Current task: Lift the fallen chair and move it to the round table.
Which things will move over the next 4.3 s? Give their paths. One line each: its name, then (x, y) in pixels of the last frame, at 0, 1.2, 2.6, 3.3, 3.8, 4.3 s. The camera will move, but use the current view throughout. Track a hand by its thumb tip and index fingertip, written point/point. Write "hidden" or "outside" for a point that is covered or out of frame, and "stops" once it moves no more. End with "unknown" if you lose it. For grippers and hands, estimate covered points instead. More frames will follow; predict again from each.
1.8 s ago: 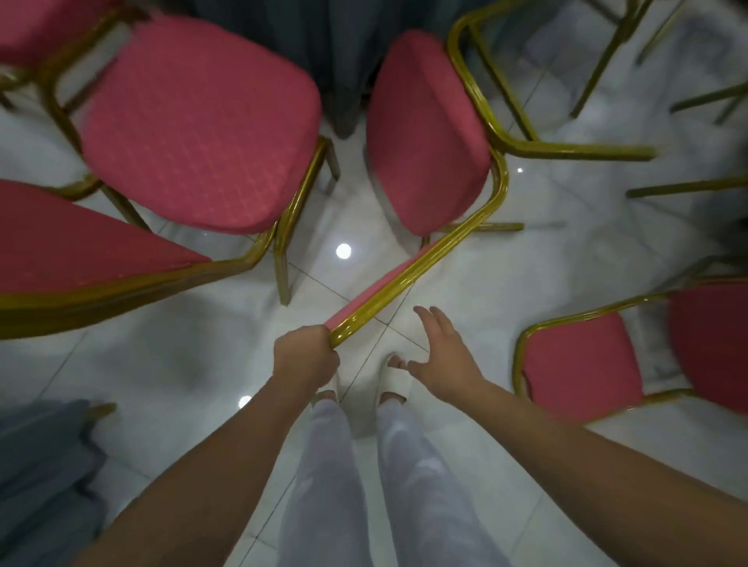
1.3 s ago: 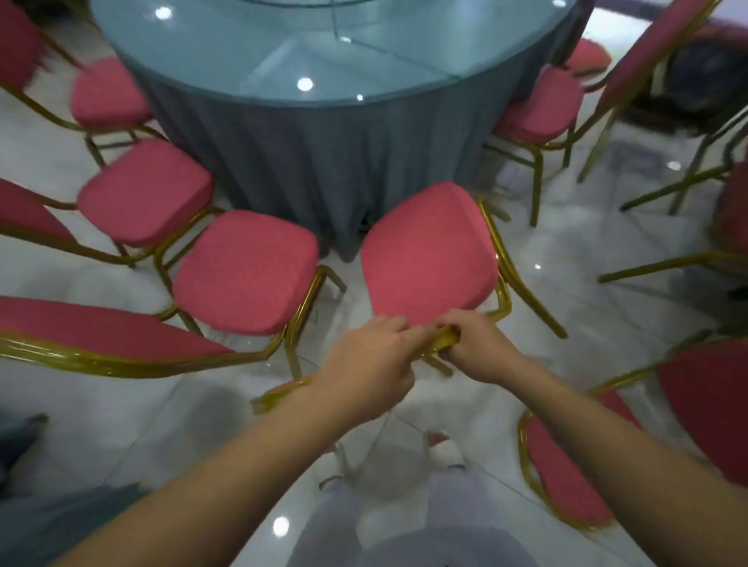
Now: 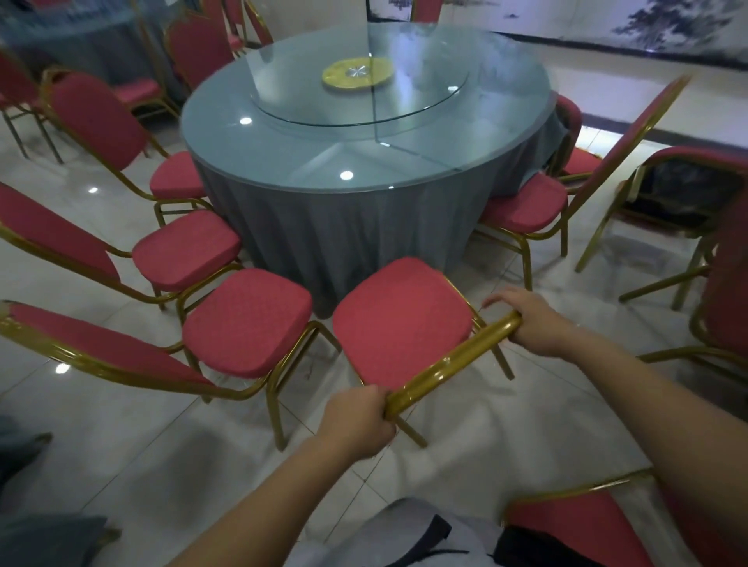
red banquet chair with gold frame: (415, 339) (473, 297) hidden hidden hidden hidden
left hand: (394, 415)/(391, 417) (581, 377)/(594, 352) (726, 120)/(736, 110) (683, 83)/(676, 81) (647, 80)/(646, 78) (683, 91)/(675, 97)
right hand: (504, 333)/(483, 312) (644, 394)/(651, 377) outside outside outside outside

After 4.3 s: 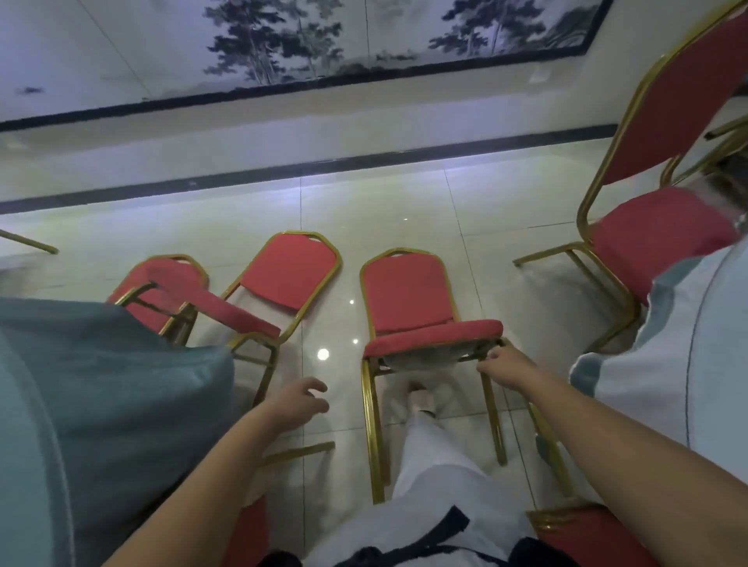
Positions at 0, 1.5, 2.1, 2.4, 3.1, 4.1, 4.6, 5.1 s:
red banquet chair with gold frame: (423, 333) (422, 318) (438, 211) (456, 231) (461, 233) (566, 325) (538, 280) (538, 280)
left hand: (329, 406)/(328, 388) (390, 330)/(383, 348) (404, 233)/(393, 247) (417, 264)/(406, 277) (421, 308)/(412, 311) (427, 327)/(412, 304) (324, 270)/(311, 264) (248, 196)/(242, 207)
right hand: (478, 369)/(482, 372) (467, 317)/(487, 327) (494, 217)/(509, 218) (521, 249)/(537, 247) (455, 316)/(458, 326) (482, 366)/(487, 358) (369, 253)/(378, 245) (308, 144)/(321, 153)

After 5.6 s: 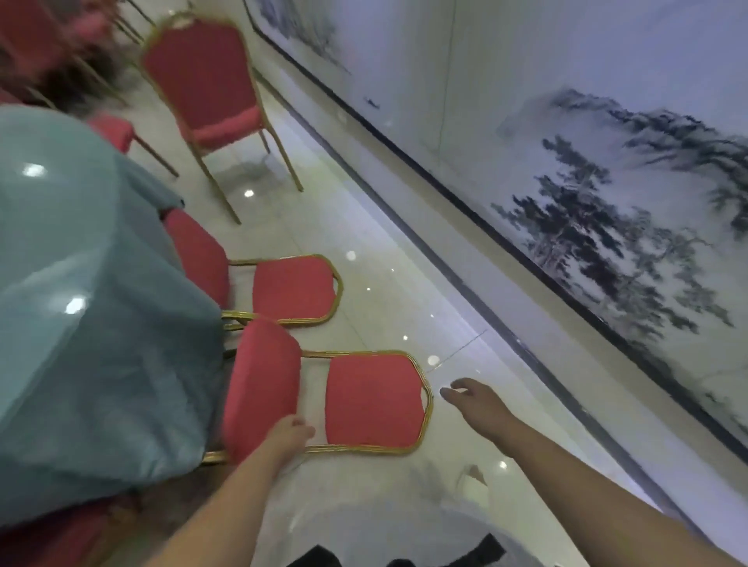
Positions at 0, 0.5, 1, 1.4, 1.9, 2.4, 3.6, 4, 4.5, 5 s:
red banquet chair with gold frame: (321, 397) (321, 397) (321, 397) (321, 397) (364, 400) (360, 385) outside stops
left hand: (312, 432)/(307, 425) (324, 495)/(312, 496) (382, 454)/(373, 458) (431, 427)/(421, 424) (383, 440)/(387, 445) (414, 451)/(428, 462) (381, 266)/(372, 270) (329, 188)/(319, 195) (288, 235)/(290, 247) (295, 245)/(291, 252)
right hand: (441, 388)/(448, 384) (417, 354)/(424, 345) (417, 320)/(417, 315) (420, 336)/(424, 333) (383, 367)/(387, 358) (424, 348)/(429, 342) (382, 213)/(385, 215) (357, 156)/(361, 162) (325, 145)/(330, 150) (318, 179)/(321, 180)

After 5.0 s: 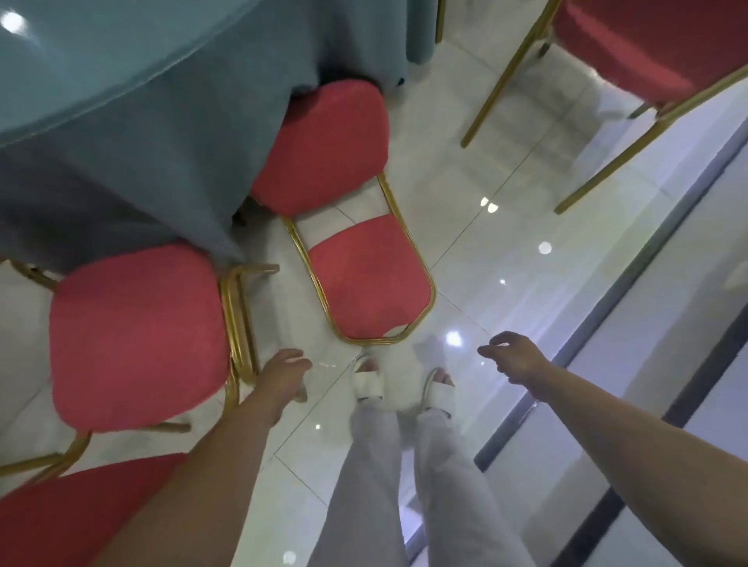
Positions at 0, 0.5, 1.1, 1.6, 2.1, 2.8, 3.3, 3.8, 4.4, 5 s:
red banquet chair with gold frame: (348, 222) (348, 222) (365, 266) (383, 211) (395, 145) (411, 179) (471, 182) (442, 173) (354, 173) (354, 173)
left hand: (309, 364)/(306, 355) (344, 311)/(332, 315) (333, 318)/(332, 324) (331, 315)/(337, 343) (300, 279)/(304, 290) (310, 313)/(307, 339) (390, 307)/(399, 319) (339, 270)/(361, 283) outside outside
right hand: (479, 350)/(488, 348) (419, 294)/(443, 288) (425, 298)/(433, 302) (515, 270)/(533, 277) (598, 92)/(618, 91) (599, 217)/(588, 208) (668, 95)/(670, 104) (613, 52)/(591, 12) outside outside

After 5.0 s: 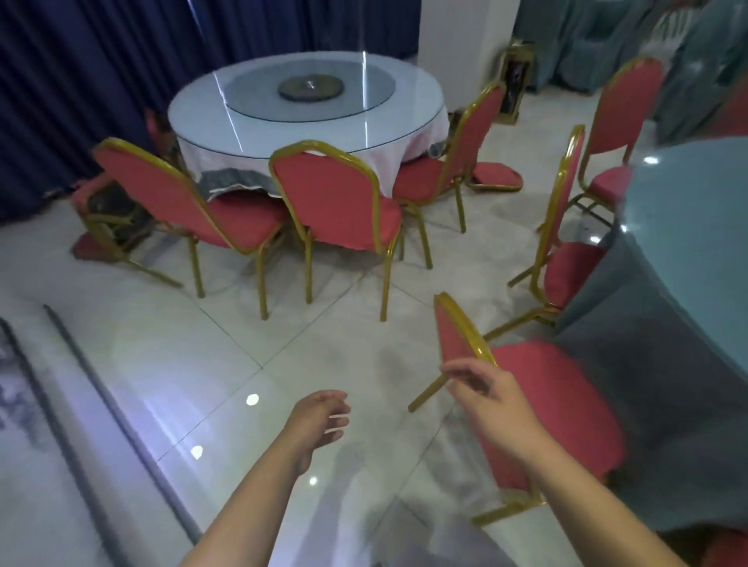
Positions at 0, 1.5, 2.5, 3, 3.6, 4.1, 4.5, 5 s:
left hand: (340, 403)/(347, 398) (81, 217)/(80, 213) outside outside outside (20, 126)/(40, 121) (14, 127)/(36, 127) (21, 147)/(43, 149)
right hand: (452, 388)/(440, 375) (116, 203)/(113, 197) (12, 173)/(14, 172) (7, 152)/(20, 146) (15, 126)/(34, 125) (28, 133)/(50, 136) outside/(11, 133) outside

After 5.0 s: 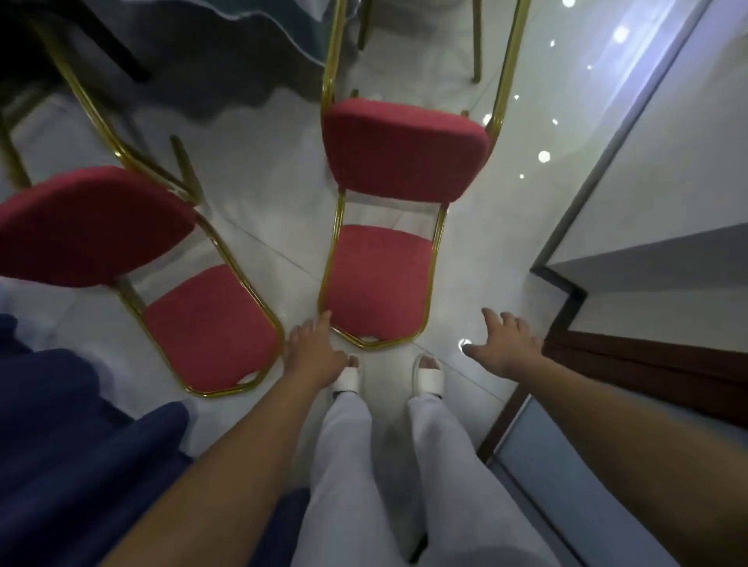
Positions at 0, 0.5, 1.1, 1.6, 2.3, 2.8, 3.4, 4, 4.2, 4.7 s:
red banquet chair with gold frame: (392, 216) (392, 216) (381, 283) (395, 264) (442, 54) (331, 145) stops
red banquet chair with gold frame: (152, 275) (152, 275) (152, 275) (152, 275) (152, 275) (152, 275) (152, 275) (152, 275) (152, 275) (180, 299)
left hand: (344, 351)/(325, 308) (331, 316)/(318, 295) (336, 300)/(328, 303) (307, 333)/(303, 352) (326, 142)/(340, 172) (249, 305)/(203, 273) (82, 499)/(57, 473) (155, 398)/(144, 389) (176, 372)/(157, 372) (160, 377)/(163, 378)
right hand: (461, 343)/(485, 308) (402, 318)/(428, 306) (413, 308)/(425, 310) (463, 339)/(480, 347) (642, 64)/(630, 83) (385, 198)/(391, 153) (203, 395)/(218, 342) (209, 359)/(225, 328) (232, 333)/(251, 305) (236, 323)/(257, 323)

